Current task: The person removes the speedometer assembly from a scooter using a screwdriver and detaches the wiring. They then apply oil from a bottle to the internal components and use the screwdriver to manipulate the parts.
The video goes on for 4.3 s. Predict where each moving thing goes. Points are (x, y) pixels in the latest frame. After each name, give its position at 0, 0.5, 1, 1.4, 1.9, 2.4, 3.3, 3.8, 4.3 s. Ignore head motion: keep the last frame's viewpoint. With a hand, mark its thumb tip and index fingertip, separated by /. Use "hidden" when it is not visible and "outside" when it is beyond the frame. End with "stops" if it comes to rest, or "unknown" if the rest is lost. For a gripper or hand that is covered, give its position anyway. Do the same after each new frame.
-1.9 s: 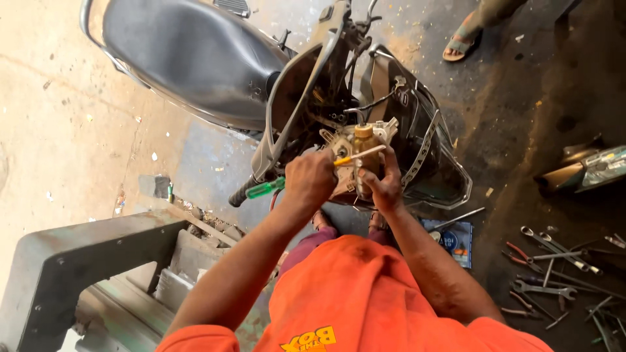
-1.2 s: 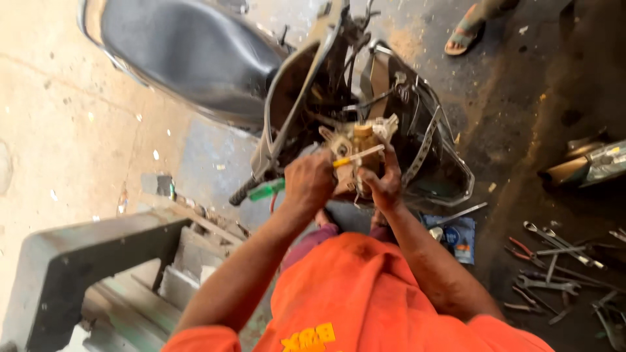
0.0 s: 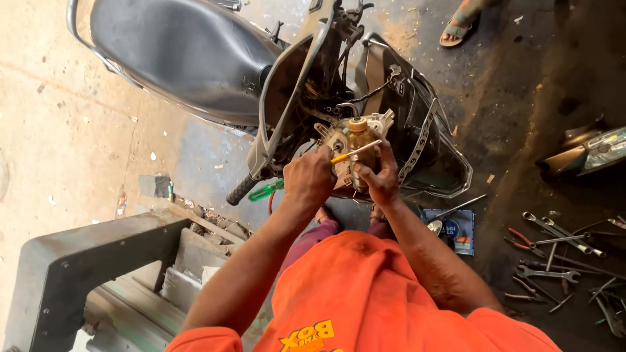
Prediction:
screwdriver with green handle and yellow shaft: (316, 167) (317, 168) (314, 167) (321, 173) (310, 169) (325, 175) (324, 177) (329, 176) (316, 160)
oil bottle with yellow cap and spout: (362, 150) (365, 155) (365, 157) (367, 156) (367, 160) (362, 165) (364, 164) (369, 151) (376, 155)
left hand: (324, 161)/(323, 163) (323, 154)/(324, 161) (325, 157)/(323, 160) (326, 166)/(326, 167) (327, 167)/(328, 164) (330, 173)/(327, 172) (336, 172)/(327, 173) (331, 155)/(327, 159) (330, 156)/(323, 158)
right hand: (359, 167)/(373, 132) (359, 168)/(375, 134) (361, 169)/(376, 134) (361, 170)/(376, 136) (354, 176)/(371, 141) (352, 177)/(370, 145) (350, 174)/(370, 145) (356, 166)/(370, 136) (364, 174)/(379, 145)

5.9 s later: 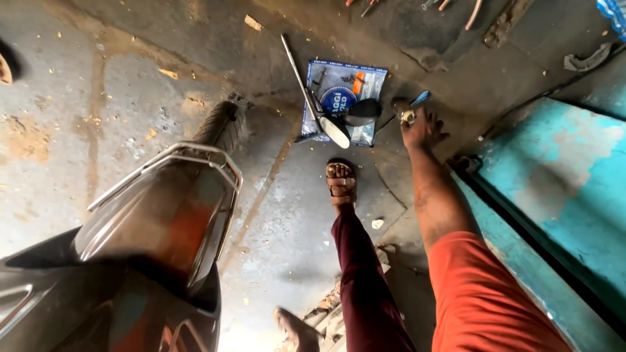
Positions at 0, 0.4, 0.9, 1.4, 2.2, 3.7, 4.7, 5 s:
oil bottle with yellow cap and spout: (404, 111) (418, 92) hidden hidden hidden hidden hidden hidden
right hand: (404, 122)/(418, 112) (405, 163)/(421, 151) outside outside outside outside outside outside

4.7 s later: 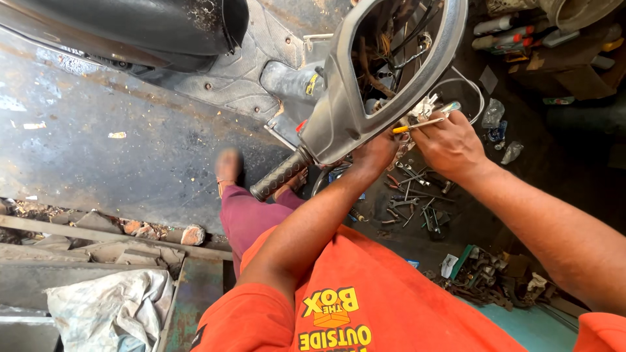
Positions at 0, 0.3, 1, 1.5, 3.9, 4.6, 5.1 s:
screwdriver with green handle and yellow shaft: (393, 132) (395, 133) (396, 132) (389, 131) hidden (330, 116) hidden
oil bottle with yellow cap and spout: hidden hidden hidden hidden (407, 213) (436, 163) (402, 128)
dusty white speedometer assembly: (413, 125) (412, 128) (413, 126) (409, 124) hidden (334, 154) (334, 154)
left hand: (406, 134)/(399, 124) (407, 134)/(400, 123) (409, 135)/(398, 125) (405, 133)/(397, 122) (329, 113)/(317, 107) (344, 99)/(336, 92) (324, 110)/(323, 112)
right hand: (421, 138)/(416, 128) (413, 141)/(423, 134) (419, 143)/(418, 132) (421, 140)/(417, 132) (404, 219)/(408, 213) (439, 163)/(434, 133) (400, 146)/(410, 107)

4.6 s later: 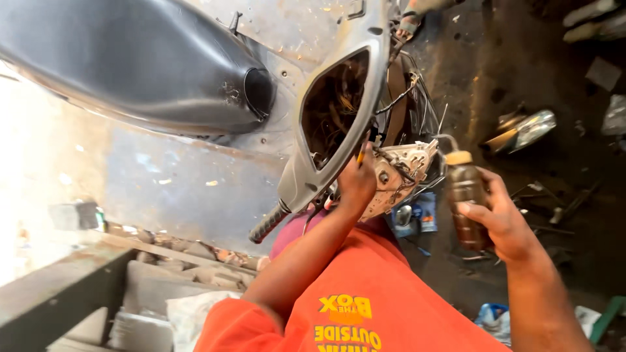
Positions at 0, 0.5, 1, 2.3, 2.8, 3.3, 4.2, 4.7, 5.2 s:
oil bottle with yellow cap and spout: (468, 203) (413, 173) (416, 174) (413, 168) stops
left hand: (369, 147)/(366, 140) (362, 154)/(366, 154) (365, 155)/(367, 151) (364, 152)/(362, 148) (366, 150)/(364, 147) stops
right hand: (465, 205)/(470, 173) (408, 190)/(423, 153) (412, 189)/(423, 149) stops

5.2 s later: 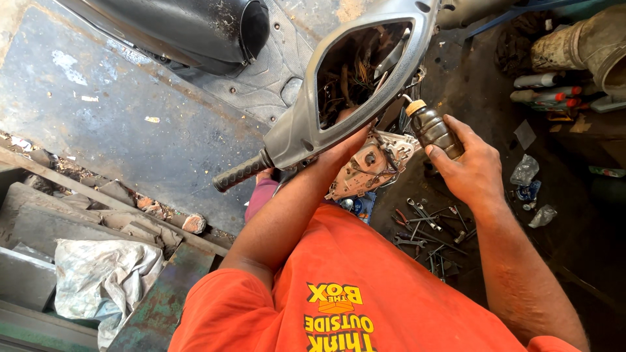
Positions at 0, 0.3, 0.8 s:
oil bottle with yellow cap and spout: (436, 134) (435, 134) (445, 159)
right hand: (429, 149)/(450, 115) (429, 149)/(449, 115) (449, 166)/(450, 139)

